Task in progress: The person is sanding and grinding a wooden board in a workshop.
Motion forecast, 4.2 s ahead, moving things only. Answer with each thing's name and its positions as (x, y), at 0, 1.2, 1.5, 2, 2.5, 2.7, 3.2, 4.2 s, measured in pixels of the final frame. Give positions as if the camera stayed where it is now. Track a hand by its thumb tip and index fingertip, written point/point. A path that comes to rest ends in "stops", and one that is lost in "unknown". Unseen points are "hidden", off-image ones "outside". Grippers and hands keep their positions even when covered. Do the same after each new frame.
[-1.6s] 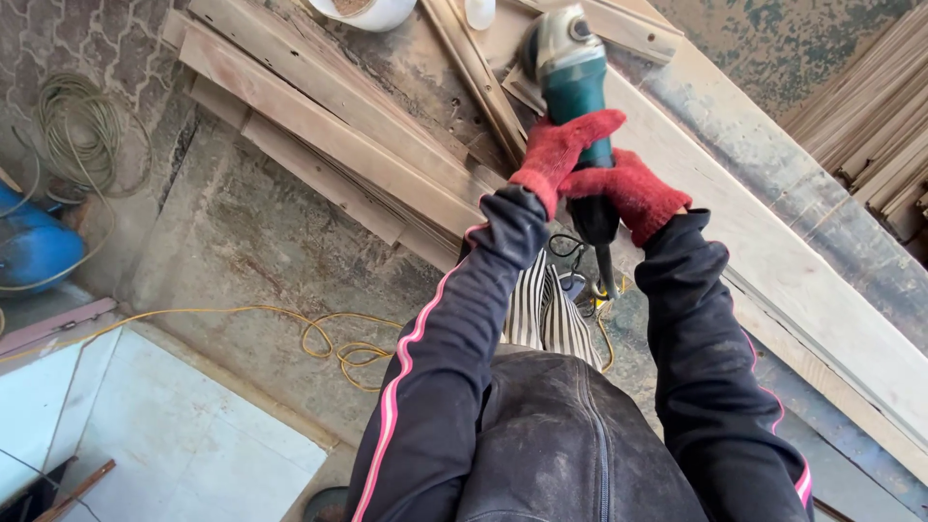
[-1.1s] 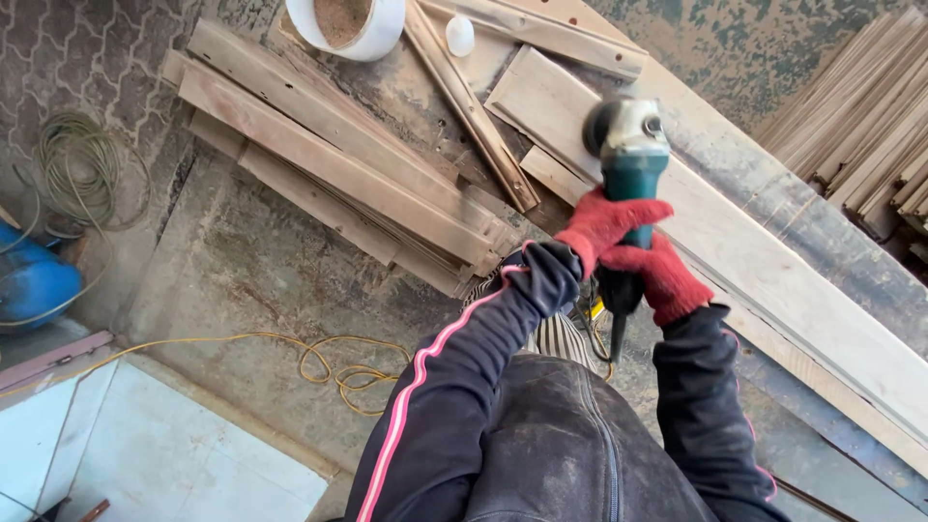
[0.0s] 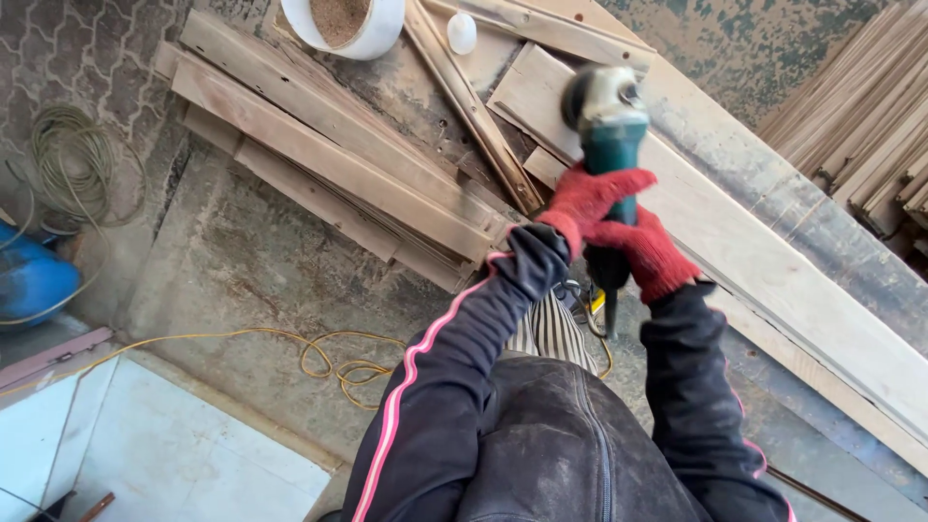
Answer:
teal angle grinder: (610, 152) (636, 177) (772, 322) (700, 242) (623, 171) (689, 229) (685, 241) (744, 344)
left hand: (640, 172)/(616, 167) (655, 203)/(630, 194) (786, 365)/(756, 328) (714, 273)/(692, 252) (644, 196)/(618, 185) (718, 261)/(685, 242) (705, 273)/(680, 252) (766, 389)/(736, 354)
right hand: (583, 240)/(592, 224) (607, 268)/(613, 252) (702, 369)/(706, 357) (647, 312)/(653, 295) (595, 266)/(603, 249) (647, 307)/(657, 295) (637, 315)/(647, 306) (693, 390)/(678, 381)

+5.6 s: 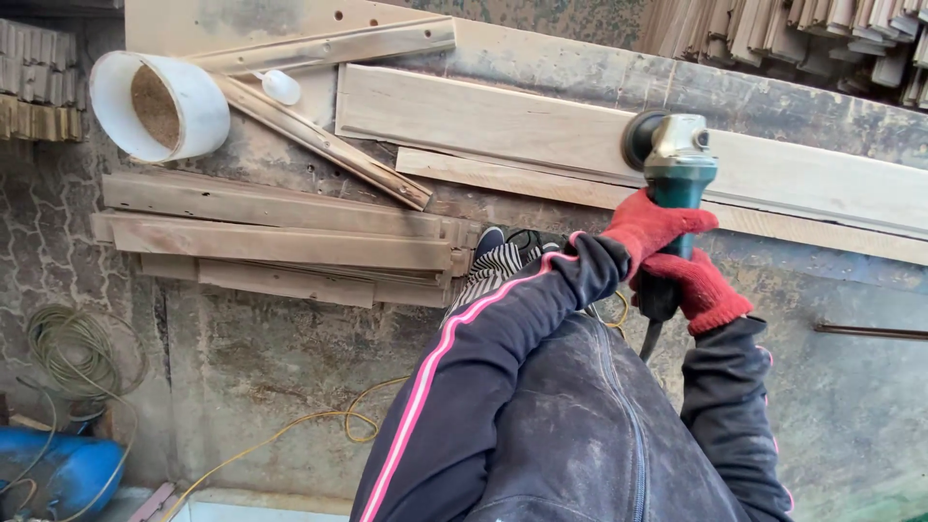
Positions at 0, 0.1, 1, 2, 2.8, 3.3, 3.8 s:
teal angle grinder: (673, 194) (649, 185) (623, 175) (570, 152) (617, 174) (643, 186) (547, 162)
left hand: (707, 221)/(681, 203) (686, 211)/(660, 195) (658, 206)/(635, 187) (594, 176)/(574, 170) (652, 200)/(623, 185) (671, 213)/(643, 198) (577, 173)/(555, 173)
right hand: (631, 271)/(641, 260) (615, 266)/(625, 253) (585, 260)/(595, 244) (557, 245)/(562, 224) (591, 258)/(598, 239) (611, 272)/(619, 254) (548, 254)/(553, 230)

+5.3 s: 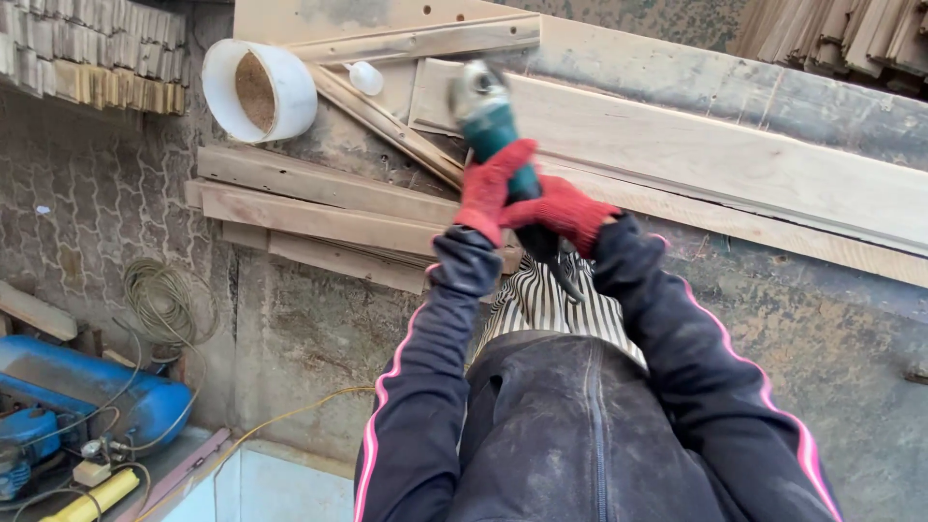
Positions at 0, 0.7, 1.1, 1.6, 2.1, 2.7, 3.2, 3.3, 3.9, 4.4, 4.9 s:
teal angle grinder: (493, 136) (737, 218) (682, 206) (909, 333) outside outside outside outside outside hidden hidden
left hand: (525, 142)/(511, 145) (767, 251)/(736, 223) (657, 203)/(632, 194) (832, 312)/(824, 296) outside outside (896, 346)/outside (891, 350)/outside (881, 346)/outside (909, 360)/outside (834, 130)/(828, 70)
right hand: (497, 226)/(507, 205) (676, 292)/(681, 276) (614, 287)/(621, 258) (726, 343)/(743, 325) (902, 477)/(894, 432) outside outside outside outside outside (880, 230)/outside

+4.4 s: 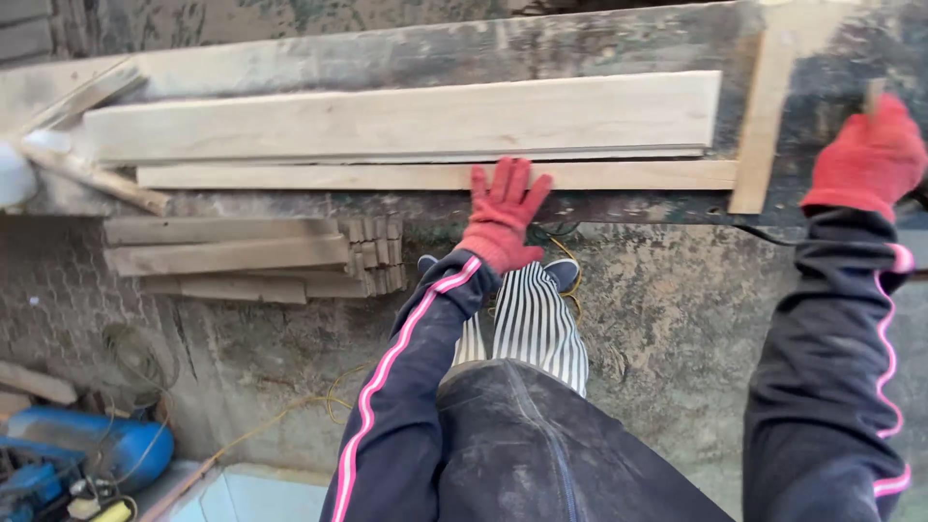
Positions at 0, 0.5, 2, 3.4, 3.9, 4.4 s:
small grey-white sandpaper piece: hidden hidden (513, 106) (616, 123) (607, 123) (598, 123)
left hand: (538, 252)/(547, 175) (309, 92)/(275, 51) (280, 83)/(255, 42) (268, 72)/(245, 28) (270, 67)/(245, 22) (279, 72)/(253, 27)
right hand: (857, 118)/(875, 97) (357, 160)/(382, 106) (513, 129)/(534, 107) (604, 146)/(617, 139) (589, 120)/(603, 108) (592, 131)/(611, 126)

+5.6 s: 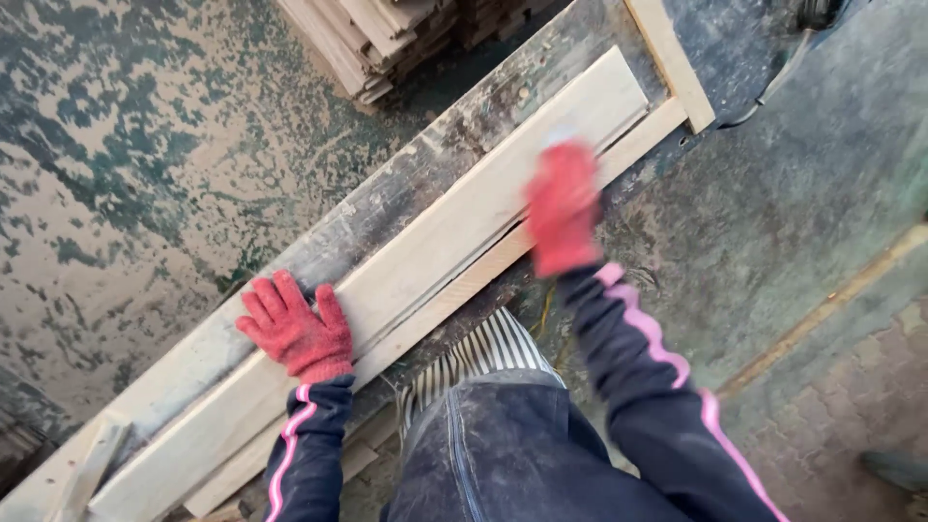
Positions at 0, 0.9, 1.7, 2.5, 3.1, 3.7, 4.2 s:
small grey-white sandpaper piece: (566, 142) (554, 131) (530, 161) (563, 129) (458, 235) (622, 46) (640, 23)
right hand: (531, 164)/(541, 145) (530, 170)/(541, 149) (517, 194)/(512, 175) (539, 171)/(542, 142) (468, 246)/(462, 217) (602, 81)/(612, 71) (614, 65)/(617, 36)

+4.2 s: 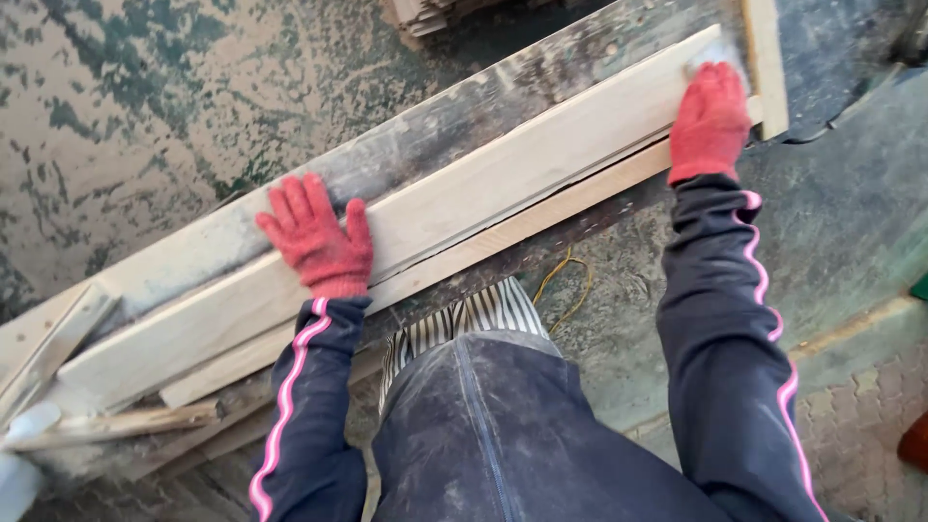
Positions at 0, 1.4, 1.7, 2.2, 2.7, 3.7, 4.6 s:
small grey-white sandpaper piece: (713, 64) (286, 256) (299, 263) (201, 314) (200, 327) (291, 266) (223, 302)
left hand: (366, 203)/(312, 176) (242, 325)/(210, 329) (226, 333)/(200, 332) (204, 347)/(172, 347) (206, 347)/(176, 345) (203, 341)/(170, 343) (202, 332)/(171, 333)
right hand: (674, 93)/(689, 67) (300, 289)/(299, 271) (316, 295)/(302, 275) (245, 340)/(207, 326) (250, 352)/(207, 341) (326, 314)/(293, 284) (259, 342)/(230, 310)

